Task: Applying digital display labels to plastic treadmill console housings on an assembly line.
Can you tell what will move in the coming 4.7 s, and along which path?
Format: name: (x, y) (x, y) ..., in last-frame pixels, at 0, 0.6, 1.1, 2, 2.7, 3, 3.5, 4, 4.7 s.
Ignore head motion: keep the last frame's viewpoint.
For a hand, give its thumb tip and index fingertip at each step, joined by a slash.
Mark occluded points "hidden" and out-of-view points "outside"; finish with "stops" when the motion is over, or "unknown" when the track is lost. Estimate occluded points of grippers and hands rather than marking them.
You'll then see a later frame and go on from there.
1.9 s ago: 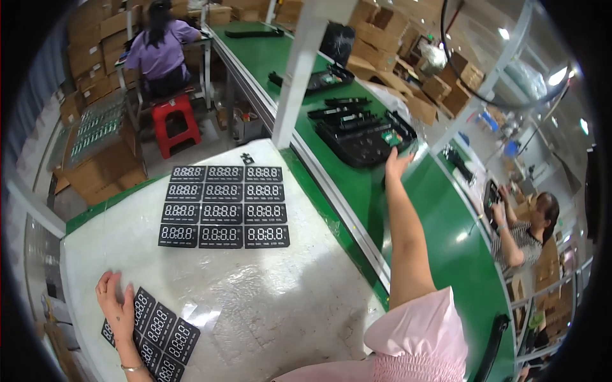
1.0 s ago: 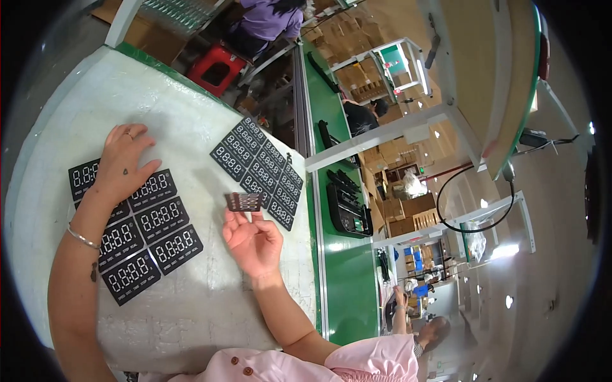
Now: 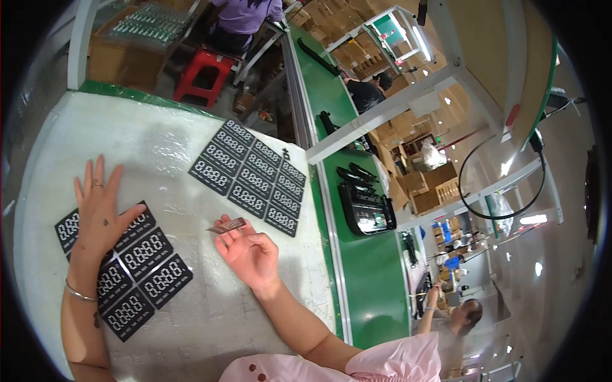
black console housing: (339, 134) (339, 134) (339, 134) (381, 163) (276, 208) (215, 326) (211, 334) (211, 334) (202, 335)
black digital display label: (228, 226) (299, 174) (379, 168) (406, 162) (368, 211) (335, 248) (339, 246) (279, 306) (234, 323)
left hand: (133, 208)/(113, 163) (129, 206)/(128, 163) (240, 325)/(253, 296) (268, 323)/(288, 301) (55, 278)/(45, 182) unknown
right hand: (251, 237)/(242, 220) (320, 223)/(321, 197) (367, 168)/(375, 171) (390, 189)/(406, 169) (423, 275)/(449, 267) (324, 296)/(336, 258) (328, 278)/(340, 257) (306, 309)/(311, 292) (261, 314)/(257, 301)

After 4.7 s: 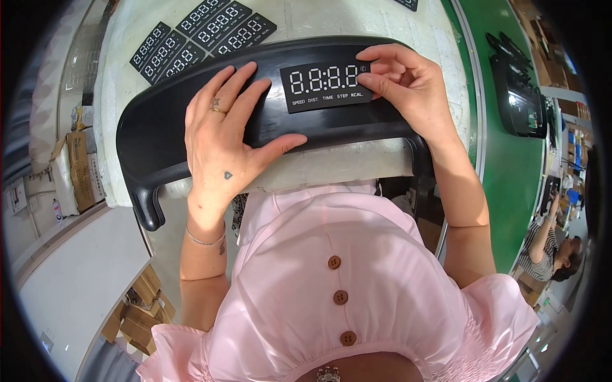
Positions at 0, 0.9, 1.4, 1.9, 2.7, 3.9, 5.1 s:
right hand: (363, 76)/(356, 57) (362, 75)/(356, 57) (360, 77)/(355, 58) (359, 77)/(354, 56) (356, 78)/(354, 60) (356, 74)/(360, 58) (347, 89)/(353, 17)

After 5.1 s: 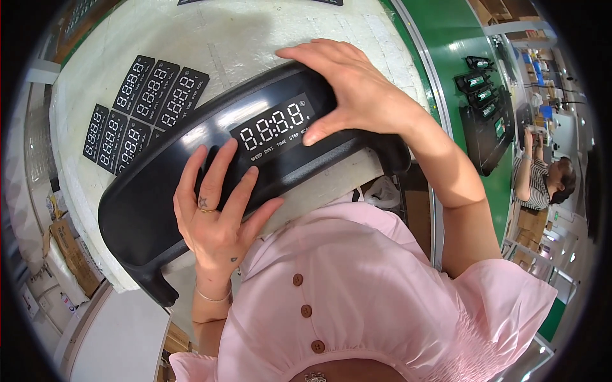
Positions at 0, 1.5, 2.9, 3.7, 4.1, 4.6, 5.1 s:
black console housing: (244, 153) outside outside stops
black digital display label: (133, 83) (133, 83) (144, 66) (199, 23) (192, 26) (185, 24) (205, 50)
left hand: (271, 201)/(248, 167) (182, 141)/(171, 123) (150, 72)/(128, 69) (156, 86)/(158, 74) (211, 93)/(213, 84) (209, 93)/(212, 84) (209, 102)/(211, 90)
right hand: (302, 132)/(286, 55) outside (147, 57)/(142, 48) (240, 14)/(233, 14) (235, 12)/(233, 15) (235, 12)/(222, 17) (245, 18)/(241, 23)

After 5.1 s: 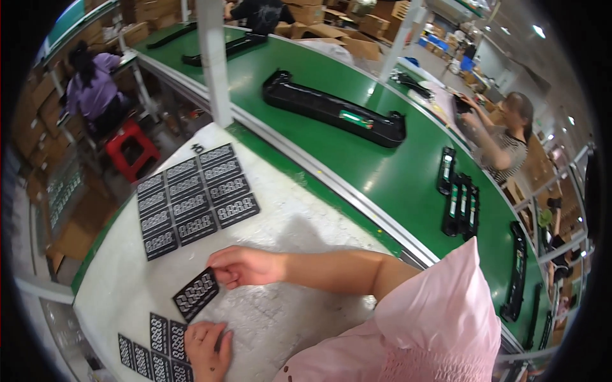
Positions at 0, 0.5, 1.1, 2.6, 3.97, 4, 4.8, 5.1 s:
black digital display label: (196, 293) (193, 285) (177, 274) (172, 250) (176, 255) stops
left hand: (227, 335)/(223, 327) (229, 334)/(223, 326) (231, 335)/(224, 326) (330, 314)/(310, 313) (379, 331)/(365, 330) (376, 340)/(362, 339) (350, 343)/(338, 340) (368, 339)/(356, 336)
right hand: (212, 262)/(212, 269) (213, 256)/(212, 263) (215, 262)/(198, 263) (217, 230)/(199, 230) (219, 237)/(202, 233) stops

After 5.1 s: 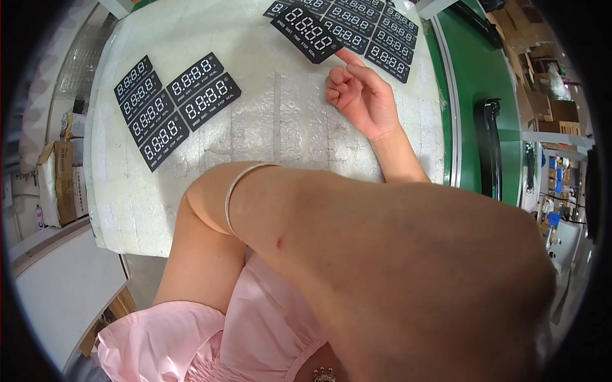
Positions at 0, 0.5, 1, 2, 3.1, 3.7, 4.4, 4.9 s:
black console housing: (476, 24) (476, 24) (476, 24) (482, 43) (304, 148) (292, 148) stops
black digital display label: (307, 33) (298, 41) (488, 49) hidden (449, 75) (469, 100) (441, 87) (411, 123)
left hand: (428, 299)/(426, 286) (434, 303)/(433, 297) (432, 234)/(433, 224) (385, 181)/(401, 149) (142, 157)/(138, 148) (348, 204)/(378, 172) (422, 199)/(422, 156) (376, 275)/(395, 265)
right hand: (352, 66)/(334, 50) (339, 70)/(330, 55) (495, 62)/(494, 65) (475, 63)/(500, 58) (420, 115)/(441, 93) (457, 129)/(464, 115) (453, 127)/(438, 111) (439, 148)/(447, 133)

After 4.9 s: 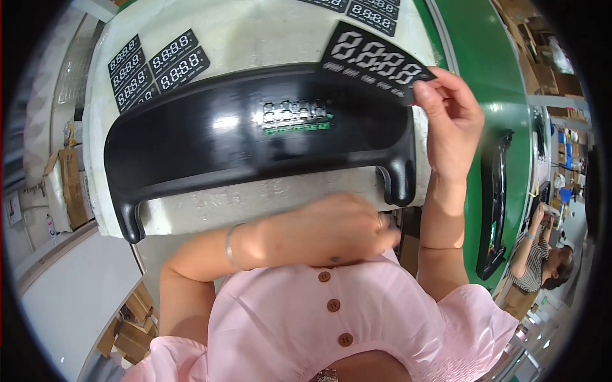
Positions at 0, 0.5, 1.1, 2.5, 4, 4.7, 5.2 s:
black console housing: (260, 129) (247, 131) hidden (250, 132) (250, 137) (250, 138) hidden
black digital display label: (376, 62) (300, 112) (306, 112) (306, 118) (311, 119) (306, 124) hidden
left hand: (361, 258)/(384, 244) (262, 167)/(228, 85) unknown
right hand: (417, 87)/(423, 67) (339, 103)/(331, 82) (342, 106)/(336, 86) (340, 111)/(335, 91) (353, 111)/(348, 87) (341, 116)/(334, 97) unknown

